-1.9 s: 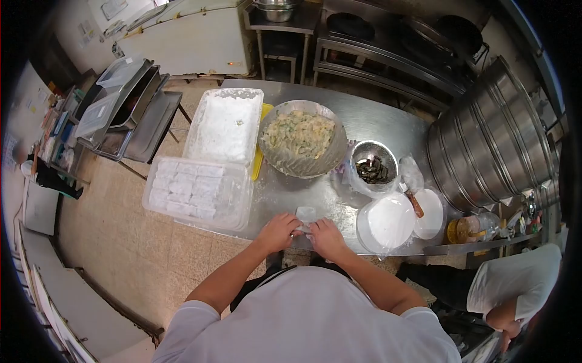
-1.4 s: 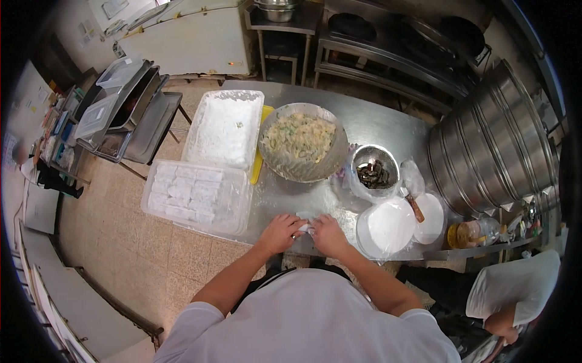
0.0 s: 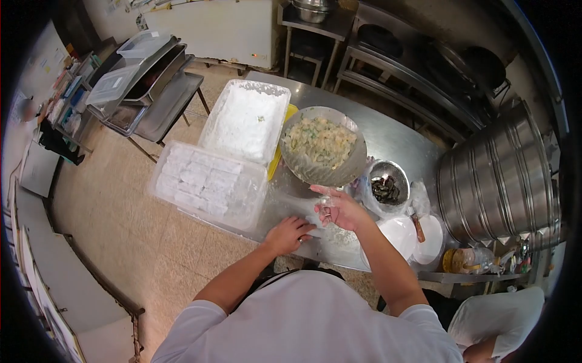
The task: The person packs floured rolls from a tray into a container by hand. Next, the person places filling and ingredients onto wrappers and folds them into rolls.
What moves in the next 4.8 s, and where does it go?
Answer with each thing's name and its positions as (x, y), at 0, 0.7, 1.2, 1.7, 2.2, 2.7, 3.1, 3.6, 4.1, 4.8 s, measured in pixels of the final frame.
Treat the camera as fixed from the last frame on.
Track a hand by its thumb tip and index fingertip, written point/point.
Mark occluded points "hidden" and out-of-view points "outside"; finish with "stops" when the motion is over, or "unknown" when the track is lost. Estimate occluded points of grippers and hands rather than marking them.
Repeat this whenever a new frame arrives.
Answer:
white wrapped roll: (314, 232) (316, 232) (314, 227) (310, 217) (268, 137) (250, 152) hidden hidden hidden hidden
round translucent wrapper: hidden hidden hidden hidden hidden hidden hidden hidden (345, 233) (313, 214)
left hand: (308, 240)/(314, 228) (309, 238)/(314, 227) (311, 231)/(315, 221) (303, 219)/(301, 206) (295, 223)/(292, 210) (296, 223)/(292, 210) (297, 227)/(294, 213) (315, 238)/(318, 226) (311, 242)/(323, 234) (294, 229)/(293, 224)
right hand: (323, 204)/(312, 188) (347, 233)/(333, 220) (320, 237)/(320, 226) (314, 227)/(316, 210) (270, 144)/(269, 136) (255, 152)/(252, 150) (288, 186)/(287, 183) (364, 257)/(369, 252) (324, 254)/(326, 247) (327, 237)/(334, 229)

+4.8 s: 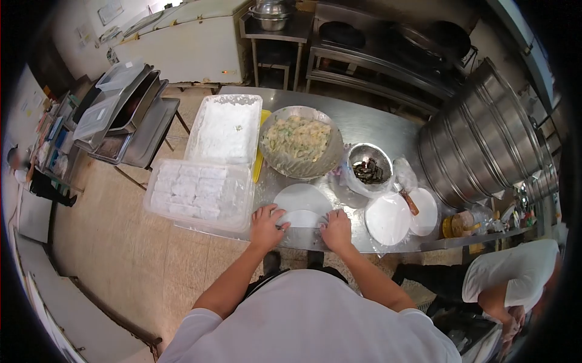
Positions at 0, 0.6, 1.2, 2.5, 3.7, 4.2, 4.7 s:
small filling spatula: hidden hidden (311, 165) (304, 167) (299, 217) (307, 219) (321, 206)
right hand: (321, 226)/(326, 217) (335, 210)/(339, 193) (315, 163)/(316, 162) (310, 170)/(309, 169) (304, 223)/(301, 219) (310, 222)/(308, 218) (323, 212)/(319, 203)

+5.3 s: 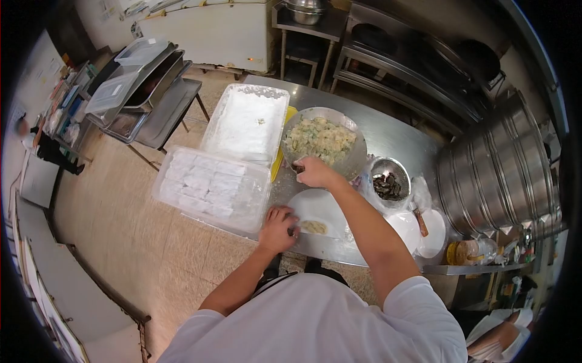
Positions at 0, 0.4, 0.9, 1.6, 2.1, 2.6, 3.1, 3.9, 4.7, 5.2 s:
small filling spatula: (297, 168) (314, 191) (329, 223) (328, 189) hidden hidden hidden hidden hidden hidden
dark ingredient slice: hidden hidden hidden hidden hidden hidden hidden (373, 183) (340, 217) (314, 227)
right hand: (301, 176)/(296, 166) (317, 199)/(311, 197) (334, 230)/(330, 225) (322, 209)/(326, 188) (357, 206)/(363, 194) (382, 183)/(381, 177) (383, 181)/(385, 175) (378, 192)/(376, 187) (349, 217)/(347, 214) (323, 226)/(320, 220)

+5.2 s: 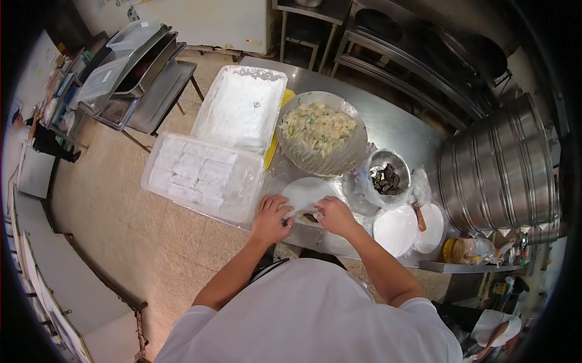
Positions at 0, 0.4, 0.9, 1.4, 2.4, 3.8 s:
left hand: (289, 219)/(291, 209) (290, 219)/(291, 210) (291, 218)/(293, 209) (291, 218)/(293, 209) (290, 219)/(292, 209) (306, 223)/(304, 219)
right hand: (318, 217)/(315, 211) (319, 216)/(317, 210) (398, 172)/(397, 166) (386, 171)/(384, 169) (322, 218)/(319, 216) (327, 228)/(330, 225)

